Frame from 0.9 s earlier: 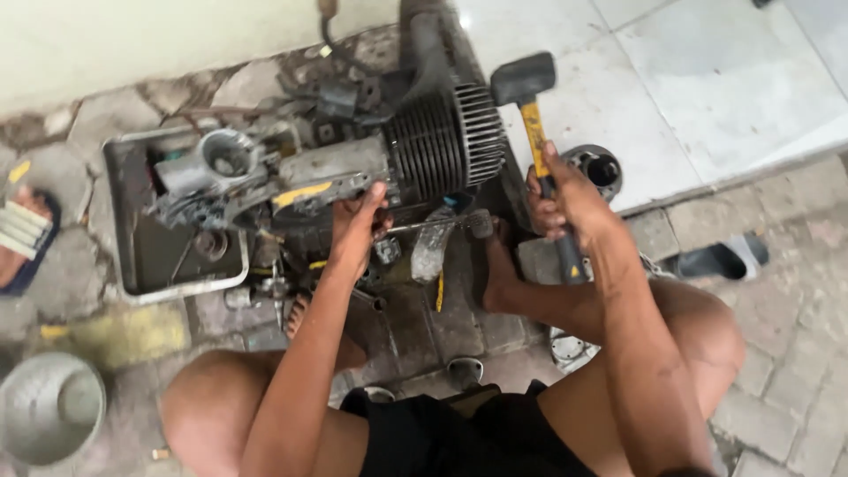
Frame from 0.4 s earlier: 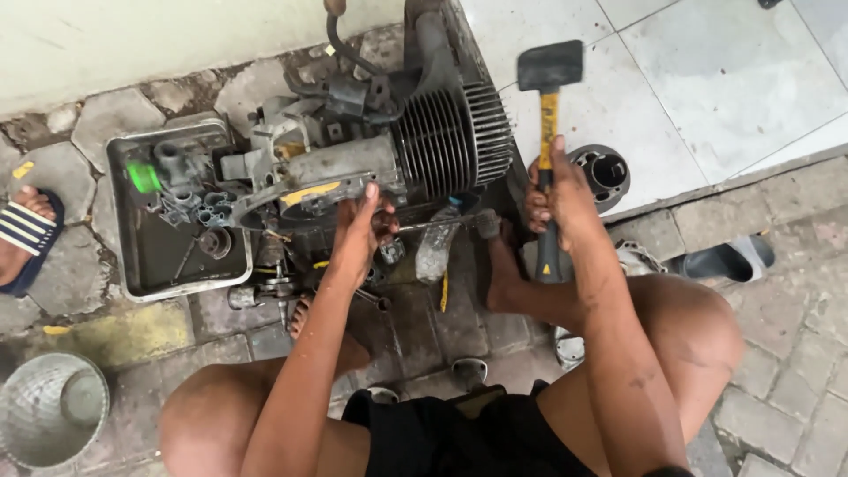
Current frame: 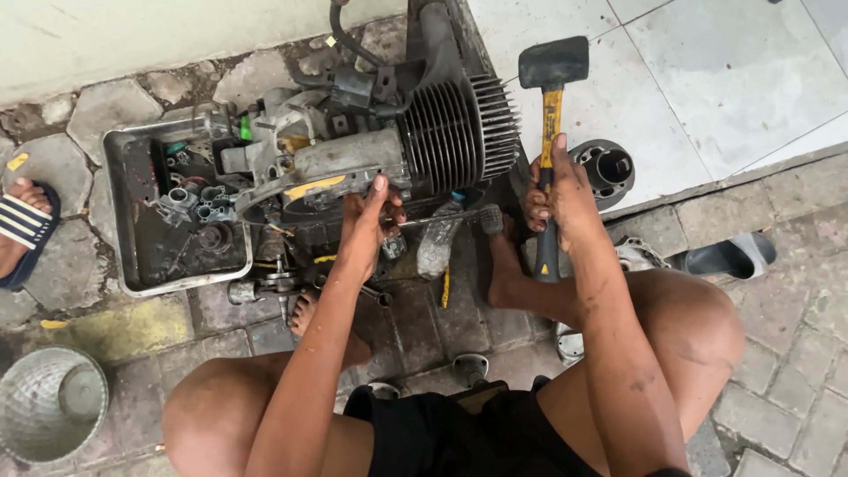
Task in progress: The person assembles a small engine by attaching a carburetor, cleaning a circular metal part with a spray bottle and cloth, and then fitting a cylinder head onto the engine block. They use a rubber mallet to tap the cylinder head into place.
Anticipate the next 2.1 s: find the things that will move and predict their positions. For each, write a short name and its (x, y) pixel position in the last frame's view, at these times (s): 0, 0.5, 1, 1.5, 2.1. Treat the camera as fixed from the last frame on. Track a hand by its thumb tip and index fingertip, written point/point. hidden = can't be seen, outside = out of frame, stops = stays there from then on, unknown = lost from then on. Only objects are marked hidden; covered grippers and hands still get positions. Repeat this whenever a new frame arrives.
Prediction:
rubber mallet with yellow and black handle: (551, 122) (558, 141) (554, 123) (554, 122) (512, 218)
left hand: (383, 177)/(375, 214) (385, 177)/(384, 207) (382, 175)/(381, 197) (383, 174)/(379, 193) (370, 200)/(356, 187)
right hand: (561, 131)/(532, 179) (569, 148)/(552, 206) (567, 134)/(548, 195) (566, 132)/(547, 191) (507, 227)/(494, 245)

